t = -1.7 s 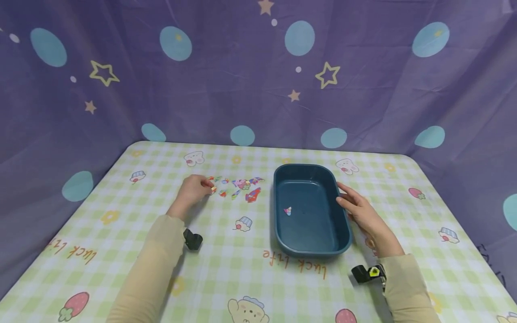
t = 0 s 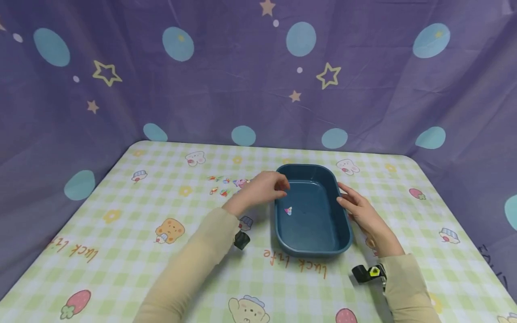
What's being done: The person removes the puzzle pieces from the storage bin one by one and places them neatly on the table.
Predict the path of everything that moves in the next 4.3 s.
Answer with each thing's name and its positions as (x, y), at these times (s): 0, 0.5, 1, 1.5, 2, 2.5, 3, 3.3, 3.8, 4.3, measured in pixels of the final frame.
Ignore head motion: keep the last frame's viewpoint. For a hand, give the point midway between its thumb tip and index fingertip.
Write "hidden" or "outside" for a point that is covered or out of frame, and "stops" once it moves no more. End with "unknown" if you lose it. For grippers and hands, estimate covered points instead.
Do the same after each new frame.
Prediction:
small pink and white puzzle piece: (288, 211) hidden hidden hidden hidden (299, 199) (288, 187) (271, 181) (238, 174) (210, 181)
left hand: (282, 192) (290, 207) (284, 211) (284, 213) (289, 212) (296, 201) (283, 187) (266, 180) (232, 174) (203, 180)

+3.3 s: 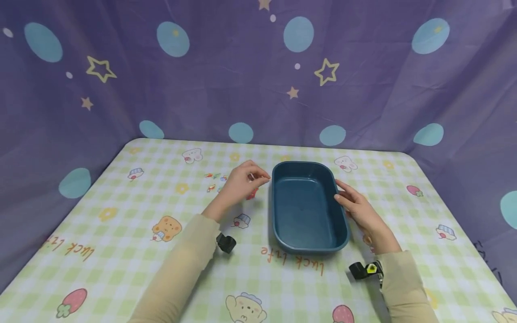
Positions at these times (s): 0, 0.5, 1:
small pink and white puzzle piece: (268, 179) (235, 173) (207, 179)
left hand: (263, 179) (229, 172) (200, 178)

